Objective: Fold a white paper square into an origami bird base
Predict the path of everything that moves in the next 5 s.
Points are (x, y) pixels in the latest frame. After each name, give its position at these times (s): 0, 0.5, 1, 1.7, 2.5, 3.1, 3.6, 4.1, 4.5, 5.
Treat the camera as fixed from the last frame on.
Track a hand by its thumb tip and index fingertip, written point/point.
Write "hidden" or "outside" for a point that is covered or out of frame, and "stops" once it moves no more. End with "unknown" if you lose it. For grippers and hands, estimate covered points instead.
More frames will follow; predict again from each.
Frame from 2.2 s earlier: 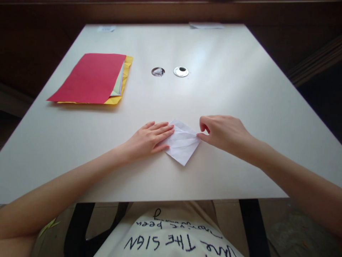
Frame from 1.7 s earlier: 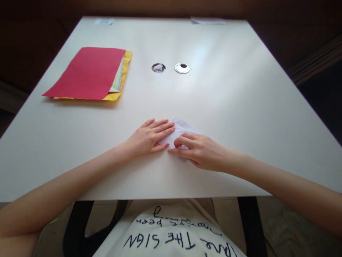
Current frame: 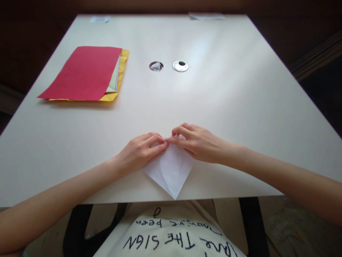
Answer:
white folded origami paper: (169, 163) (170, 164) (169, 164) (157, 156) (150, 131) (170, 148) (177, 153) (177, 154) (175, 148) (175, 148)
left hand: (163, 150)/(167, 147) (162, 149)/(167, 148) (162, 150)/(167, 148) (168, 160)/(167, 157) (163, 151)/(170, 143) (162, 144)/(168, 128) (166, 141)/(166, 150) (167, 149)/(169, 151) (166, 149)/(165, 149) (164, 149)/(159, 152)
right hand: (180, 142)/(168, 142) (193, 145)/(176, 146) (212, 158)/(192, 159) (198, 147)/(188, 151) (195, 139)/(184, 139) (188, 149)/(186, 143) (191, 140)/(202, 150) (193, 146)/(197, 153) (190, 147)/(187, 151) (192, 151)/(187, 150)

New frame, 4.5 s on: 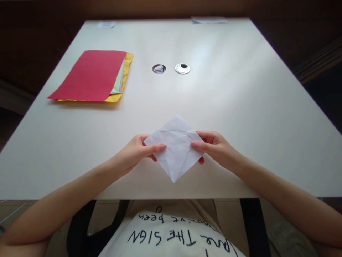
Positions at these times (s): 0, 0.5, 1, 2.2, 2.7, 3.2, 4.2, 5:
white folded origami paper: (175, 147) (175, 146) (174, 149) (174, 142) (171, 152) (179, 149) (170, 174) (175, 172)
left hand: (167, 147)/(166, 148) (164, 147)/(160, 150) (163, 142)/(162, 146) (169, 157)/(167, 166) (161, 140)/(163, 142) (164, 146)/(165, 146) (171, 158)/(172, 160) (171, 153)/(173, 155)
right hand: (190, 146)/(187, 150) (192, 149)/(187, 149) (192, 147)/(195, 156) (199, 159)/(206, 173) (197, 158)/(210, 169) (202, 143)/(206, 152) (189, 163)/(196, 172) (192, 150)/(197, 162)

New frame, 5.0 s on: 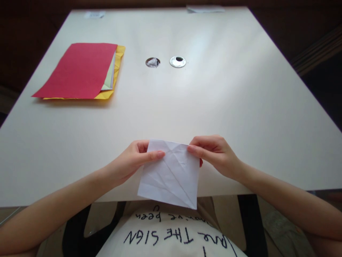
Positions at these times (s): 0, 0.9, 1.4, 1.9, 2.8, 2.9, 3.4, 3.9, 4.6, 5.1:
white folded origami paper: (171, 173) (179, 170) (173, 159) (173, 142) (170, 146) (171, 146) (170, 146) (171, 146) (172, 137) (172, 137)
left hand: (166, 153)/(168, 154) (164, 154)/(162, 159) (159, 141)/(154, 148) (158, 139)/(153, 139) (159, 149)/(171, 142) (158, 152)/(171, 146) (162, 167)/(170, 148) (162, 163)/(171, 148) (163, 144)/(170, 134) (164, 135)/(167, 134)
right hand: (188, 149)/(194, 161) (191, 143)/(200, 156) (187, 138)/(192, 149) (189, 134)/(189, 139) (185, 149)/(173, 140) (183, 156)/(174, 141) (181, 163)/(176, 141) (181, 161)/(177, 141) (184, 143)/(178, 129) (180, 133)/(178, 134)

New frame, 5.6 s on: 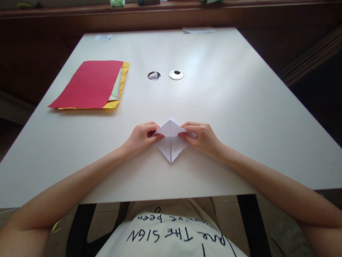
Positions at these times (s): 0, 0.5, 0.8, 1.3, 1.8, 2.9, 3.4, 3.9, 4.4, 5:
white folded origami paper: (171, 139) (171, 138) (171, 138) (172, 137) (172, 137) (172, 140) (172, 139) (171, 149) (175, 165) (176, 167)
left hand: (163, 135)/(160, 138) (163, 131)/(159, 136) (162, 129)/(158, 135) (160, 127)/(158, 133) (163, 130)/(162, 127) (157, 134)/(153, 137) (158, 131)/(160, 124) (161, 143)/(171, 140) (171, 160)/(176, 153) (171, 161)/(179, 155)
right hand: (181, 134)/(179, 138) (182, 129)/(186, 137) (182, 131)/(185, 137) (182, 127)/(190, 136) (181, 128)/(183, 132) (189, 134)/(194, 140) (186, 131)/(192, 136) (186, 134)/(190, 135) (181, 142)/(179, 141) (184, 149)/(186, 146)

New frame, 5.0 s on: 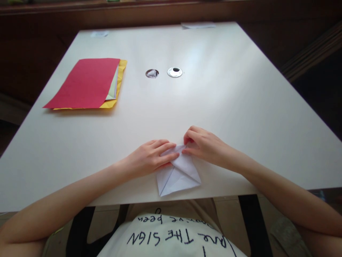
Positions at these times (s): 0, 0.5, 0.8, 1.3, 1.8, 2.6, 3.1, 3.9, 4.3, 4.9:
white folded origami paper: (176, 168) (169, 173) (168, 173) (170, 170) (176, 153) (170, 151) (166, 152) (167, 148) (166, 148) (166, 151)
left hand: (170, 163)/(179, 156) (171, 157)/(174, 150) (170, 156)/(174, 152) (168, 152)/(172, 145) (173, 166)/(179, 149) (161, 136)/(160, 138) (152, 135)/(158, 135) (147, 136)/(149, 134) (146, 138)/(148, 136) (145, 140)/(146, 137)
right hand: (184, 149)/(186, 146) (179, 152)/(179, 150) (178, 153)/(179, 151) (180, 147)/(181, 147) (185, 135)/(186, 136) (189, 134)/(191, 136) (191, 142)/(194, 144) (195, 144)/(198, 149) stops

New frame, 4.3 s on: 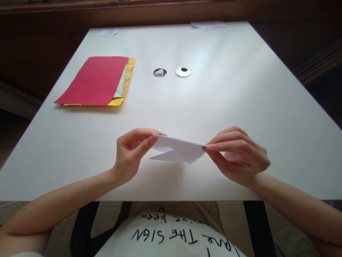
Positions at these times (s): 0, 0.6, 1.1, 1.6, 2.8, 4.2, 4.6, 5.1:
white folded origami paper: (176, 148) (176, 151) (176, 152) (171, 155) (176, 145) stops
left hand: (156, 137)/(158, 136) (155, 139)/(157, 136) (154, 142)/(158, 138) (155, 131)/(156, 130) (173, 162)/(183, 150) (176, 184)/(190, 160) (173, 170)/(183, 152) (170, 160)/(178, 145)
right hand: (205, 146)/(209, 152) (205, 146)/(209, 151) (205, 147)/(209, 150) (199, 143)/(203, 143) (197, 138)/(199, 138) stops

